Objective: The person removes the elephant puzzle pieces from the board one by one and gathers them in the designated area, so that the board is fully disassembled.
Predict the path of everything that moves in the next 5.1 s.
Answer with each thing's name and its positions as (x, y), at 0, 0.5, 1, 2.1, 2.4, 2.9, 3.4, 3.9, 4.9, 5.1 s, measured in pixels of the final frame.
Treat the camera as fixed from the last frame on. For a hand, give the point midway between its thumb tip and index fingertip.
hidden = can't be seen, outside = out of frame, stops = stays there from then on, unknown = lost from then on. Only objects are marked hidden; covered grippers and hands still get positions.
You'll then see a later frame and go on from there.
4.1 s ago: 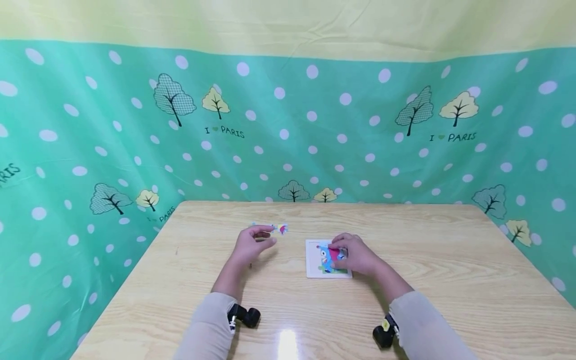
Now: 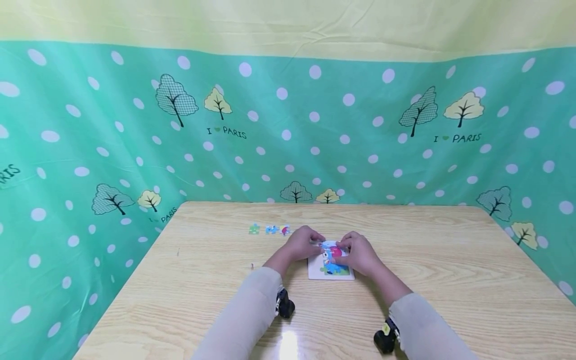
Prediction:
pale blue and white puzzle piece with pink tip: (328, 245) (321, 242) (312, 237) (279, 234) (267, 234) (255, 237) (252, 240) (249, 242) hidden hidden
left hand: (322, 247) (314, 245) (305, 241) (271, 240) (259, 239) (245, 241) (242, 244) (240, 245) (264, 247) (272, 248)

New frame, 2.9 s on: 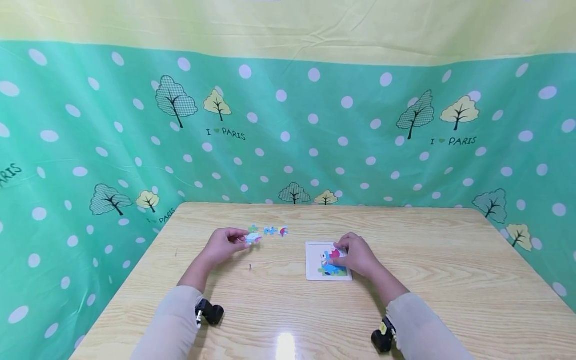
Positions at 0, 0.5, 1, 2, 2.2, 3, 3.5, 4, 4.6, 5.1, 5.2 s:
left hand: (243, 242) (241, 245) (239, 246) (263, 248) (270, 249) (293, 247) (310, 252) (320, 257) (323, 262) stops

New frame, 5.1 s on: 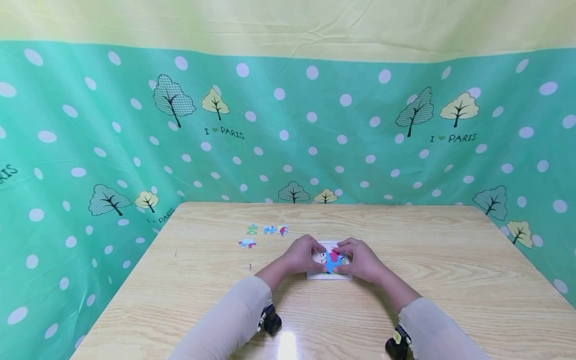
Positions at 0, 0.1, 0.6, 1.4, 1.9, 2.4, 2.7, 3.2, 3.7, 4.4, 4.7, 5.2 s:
blue puzzle piece with elephant eyes: (327, 257) (327, 257) (326, 256) (325, 255) (325, 254) (323, 253) (319, 253) (309, 252) (291, 248) (271, 245) (268, 245) (267, 243)
left hand: (324, 263) (325, 261) (325, 263) (326, 262) (324, 260) (321, 258) (317, 258) (306, 255) (288, 250) (266, 248) (262, 247) (260, 246)

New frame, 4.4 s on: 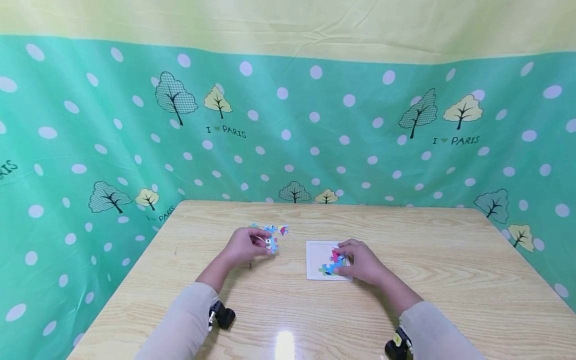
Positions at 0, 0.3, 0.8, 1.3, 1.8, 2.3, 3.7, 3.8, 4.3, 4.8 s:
left hand: (267, 248) (262, 247) (261, 245) (259, 242) (263, 242) (273, 246) (317, 265) (319, 266) (324, 271) (325, 274)

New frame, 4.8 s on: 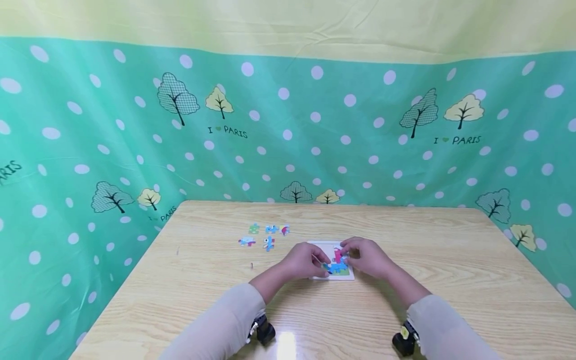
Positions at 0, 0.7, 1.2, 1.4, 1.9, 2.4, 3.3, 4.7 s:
blue and green puzzle piece with elephant legs: (332, 268) (332, 268) (332, 269) (331, 268) (331, 269) (330, 269) (327, 267) (292, 249)
left hand: (327, 273) (326, 273) (327, 276) (328, 276) (328, 277) (328, 276) (325, 269) (287, 251)
right hand: (341, 260) (340, 259) (339, 270) stops

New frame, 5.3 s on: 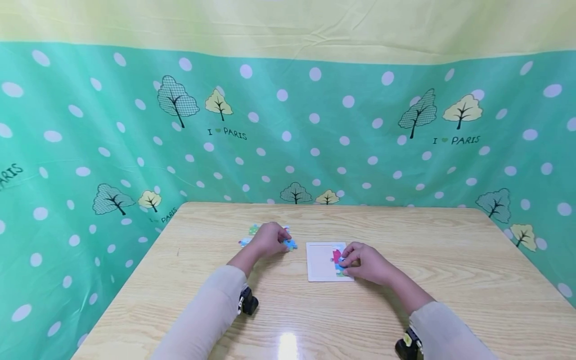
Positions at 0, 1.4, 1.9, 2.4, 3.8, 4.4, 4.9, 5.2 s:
left hand: (286, 247) (299, 239) (314, 240) (328, 249) (333, 260) stops
right hand: (338, 274) (341, 272) (343, 262) (342, 257) stops

